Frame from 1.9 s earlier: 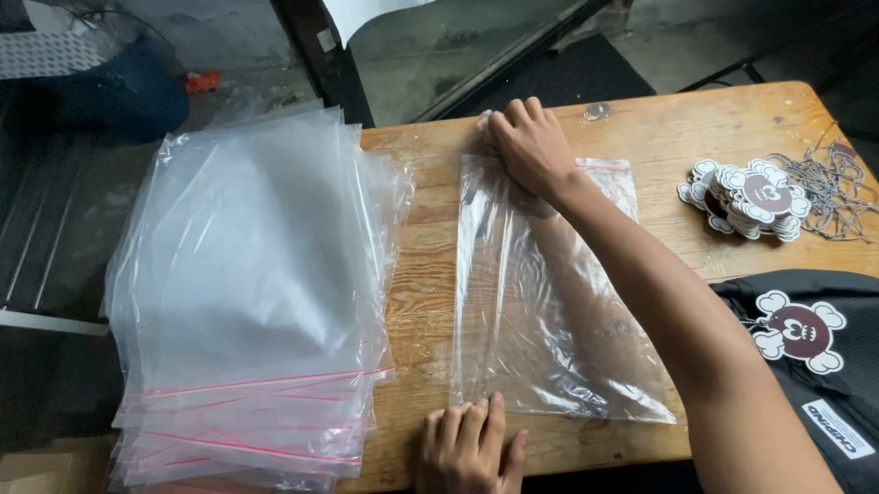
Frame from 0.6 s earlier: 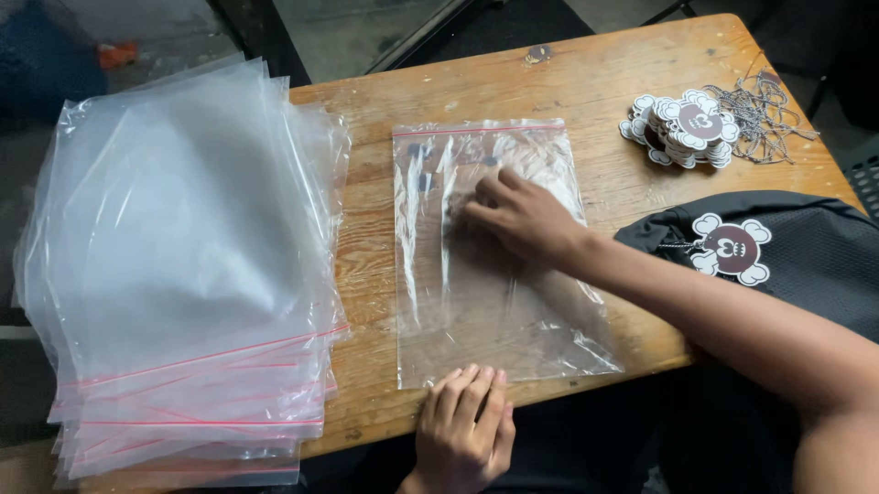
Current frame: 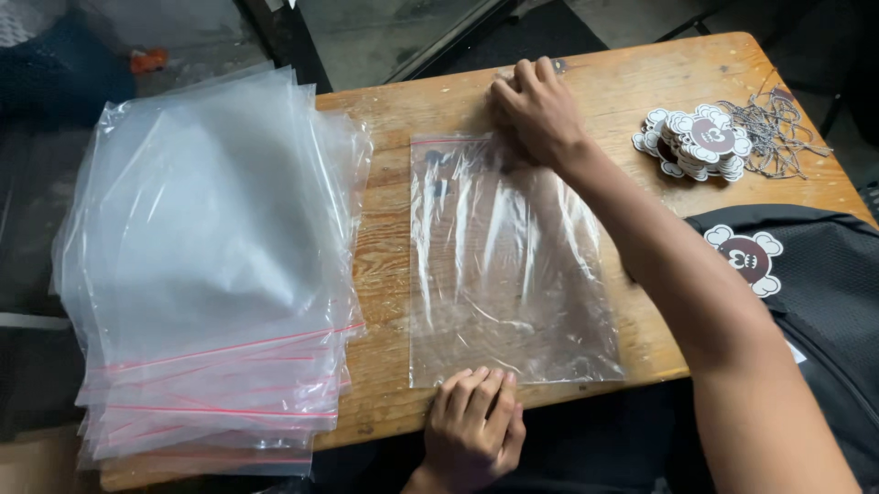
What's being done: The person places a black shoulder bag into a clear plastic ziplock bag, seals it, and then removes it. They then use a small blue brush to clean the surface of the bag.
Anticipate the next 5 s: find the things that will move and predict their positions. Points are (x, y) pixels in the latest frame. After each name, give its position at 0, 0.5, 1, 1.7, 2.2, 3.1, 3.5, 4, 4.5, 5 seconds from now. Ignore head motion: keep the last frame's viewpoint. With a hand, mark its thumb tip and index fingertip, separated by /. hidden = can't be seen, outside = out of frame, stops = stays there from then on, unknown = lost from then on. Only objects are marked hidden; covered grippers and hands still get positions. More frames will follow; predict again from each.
clear ziplock bag: (508, 261) (517, 261) (521, 263) (510, 271) (458, 335) (505, 268) (511, 254) (535, 193) (504, 222) (510, 227)
fluffy brown cloth: (519, 130) (542, 360) (536, 263) (445, 233) (352, 202) (215, 290) stops
left hand: (517, 406)/(514, 377) (560, 405)/(547, 384) (566, 400)/(557, 378) (561, 407)/(553, 380) (401, 439)/(410, 425) (460, 150)/(454, 123) (437, 123)/(435, 111) (446, 277)/(450, 288) (483, 341)/(476, 337) (467, 339)/(463, 345)
right hand: (502, 99)/(503, 86) (557, 356)/(522, 324) (562, 250)/(535, 230) (565, 100)/(560, 87) (284, 171)/(317, 154) (567, 167)/(554, 142) (578, 129)/(579, 123) (672, 233)/(685, 252) (594, 320)/(593, 309) (593, 327)/(594, 319)

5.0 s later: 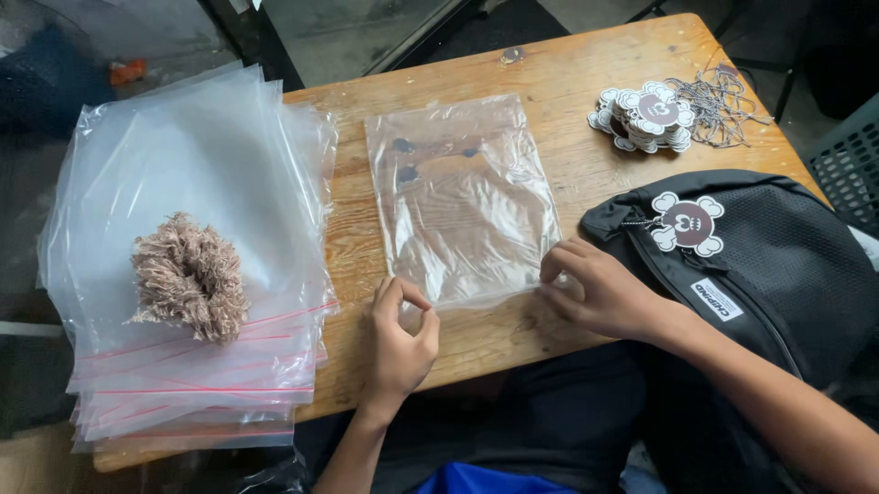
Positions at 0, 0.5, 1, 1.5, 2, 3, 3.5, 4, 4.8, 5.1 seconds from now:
clear ziplock bag: (461, 203) (466, 206) (474, 209) (460, 208) (460, 208) (460, 208) (451, 192) (447, 191) (438, 181) (427, 175)
black shoulder bag with skull tag: (742, 268) (742, 268) (742, 268) (788, 295) (834, 359) (549, 402) (561, 375) (568, 353) (535, 376) (553, 364)
left hand: (426, 310)/(421, 315) (430, 314)/(423, 301) (454, 326)/(446, 301) (609, 326)/(593, 294) (681, 294)/(691, 333) (458, 354)/(451, 347) (425, 324)/(427, 300) (419, 303)/(415, 303) (434, 278)/(422, 276) (418, 284)/(425, 275)
right hand: (544, 293)/(545, 286) (560, 286)/(550, 277) (723, 259)/(765, 223) (829, 326)/(815, 316) (838, 378)/(875, 342) (599, 420)/(620, 378) (622, 393)/(641, 351) (658, 393)/(644, 394) (634, 399)/(627, 371) (634, 373)/(636, 333)

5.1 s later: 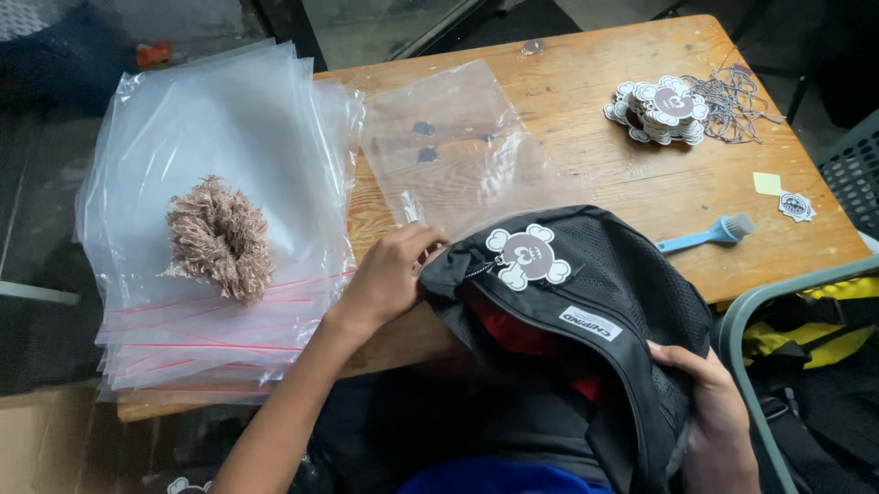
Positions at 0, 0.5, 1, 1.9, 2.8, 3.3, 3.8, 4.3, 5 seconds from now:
clear ziplock bag: (456, 154) (445, 151) (431, 146) (473, 161) (466, 161) (483, 179) (502, 190) (509, 200) (491, 202)
black shoulder bag with skull tag: (577, 329) (572, 312) (530, 297) (526, 307) (514, 293) (507, 291) (505, 281) (508, 276) (494, 245)
left hand: (444, 257)/(451, 248) (453, 252)/(458, 244) (466, 262)/(464, 221) (572, 262)/(593, 218) (458, 251)/(410, 207) (441, 260)/(423, 253) (442, 261)/(444, 257) (440, 270)/(444, 268) (437, 289)/(420, 262)
right hand: (649, 350)/(651, 314) (619, 333)/(629, 299) (616, 274)/(609, 252) (603, 309)/(605, 258) (588, 302)/(605, 224) (574, 286)/(581, 254) (592, 253)/(598, 255) (583, 284)/(598, 240) (544, 319)/(580, 250)

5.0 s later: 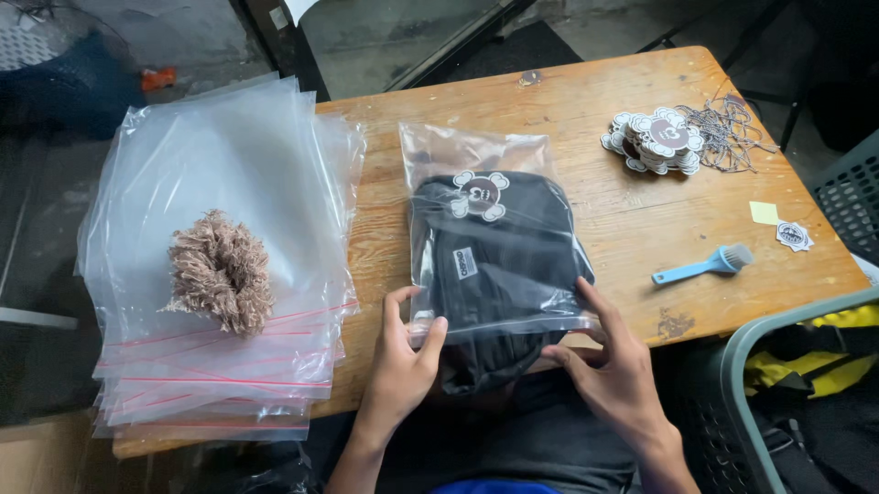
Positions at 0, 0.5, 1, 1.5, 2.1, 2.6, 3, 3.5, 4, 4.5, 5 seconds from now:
clear ziplock bag: (494, 233) (496, 234) (490, 247) (484, 250) (484, 240) (483, 260) (483, 259) (476, 255) (479, 252) (487, 253) (497, 256)
black shoulder bag with skull tag: (497, 277) (496, 256) (489, 241) (484, 246) (482, 239) (483, 249) (483, 252) (476, 249) (477, 243) (480, 244) (490, 248)
left hand: (440, 321)/(423, 293) (440, 324)/(429, 309) (455, 340)/(439, 349) (478, 347)/(440, 278) (496, 328)/(446, 282) (454, 373)/(445, 307) (462, 365)/(455, 306) (509, 367)/(471, 264) (505, 361)/(468, 261) (495, 352)/(471, 261) (502, 371)/(485, 275)
right hand: (548, 352)/(583, 282) (526, 349)/(552, 292) (507, 329)/(552, 306) (566, 332)/(538, 272) (525, 301)/(543, 285) (588, 351)/(565, 325) (541, 366)/(518, 307) (473, 283)/(491, 215) (472, 277)/(496, 208) (509, 305)/(512, 219) (547, 290)/(542, 218)

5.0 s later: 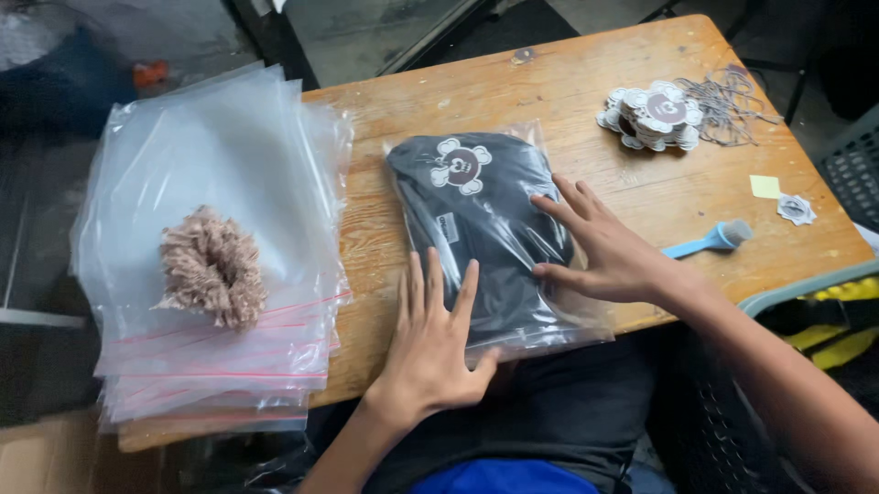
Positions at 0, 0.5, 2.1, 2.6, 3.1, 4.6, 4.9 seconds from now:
small square logo sticker: (795, 209) (804, 207) (526, 266) (519, 259) (539, 269) (477, 213) (482, 214)
left hand: (495, 357)/(474, 261) (708, 279)/(693, 245) unknown
right hand: (538, 274)/(531, 200) (800, 220)/(810, 210) (537, 255)/(536, 258) (545, 264)/(529, 254) (559, 287)/(554, 271) (453, 289)/(478, 225) (513, 385)/(523, 319)

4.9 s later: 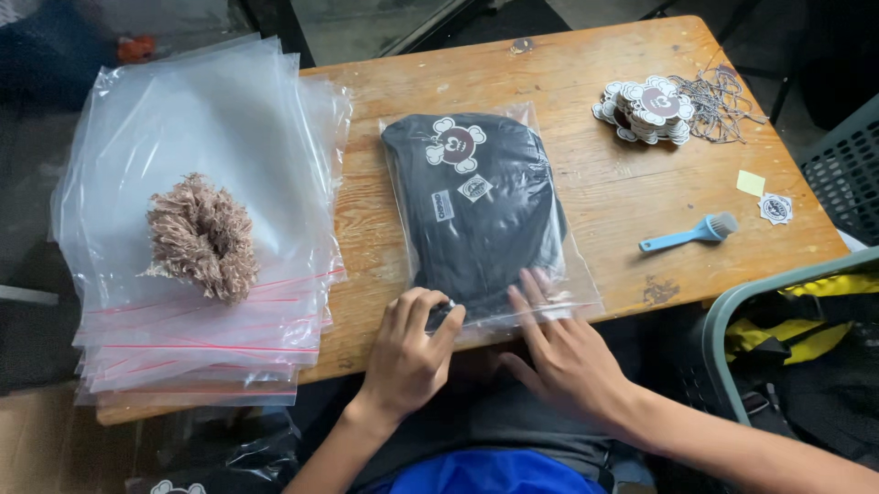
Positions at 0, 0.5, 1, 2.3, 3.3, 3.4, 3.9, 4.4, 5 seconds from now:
left hand: (442, 328)/(459, 308) (421, 357)/(442, 332) (416, 334)/(425, 333) (539, 337)/(548, 314) (555, 306)/(559, 310) (548, 316)/(554, 306) (554, 318)/(564, 307) (553, 317)/(563, 307) (539, 317)/(549, 310)
right hand: (501, 357)/(514, 292) (599, 309)/(599, 303) (605, 309)/(602, 303) (585, 305)/(588, 304) (580, 304)/(585, 301) (581, 299)/(586, 296) (600, 309)/(598, 306) (590, 304)/(590, 303) (581, 306)/(585, 307)

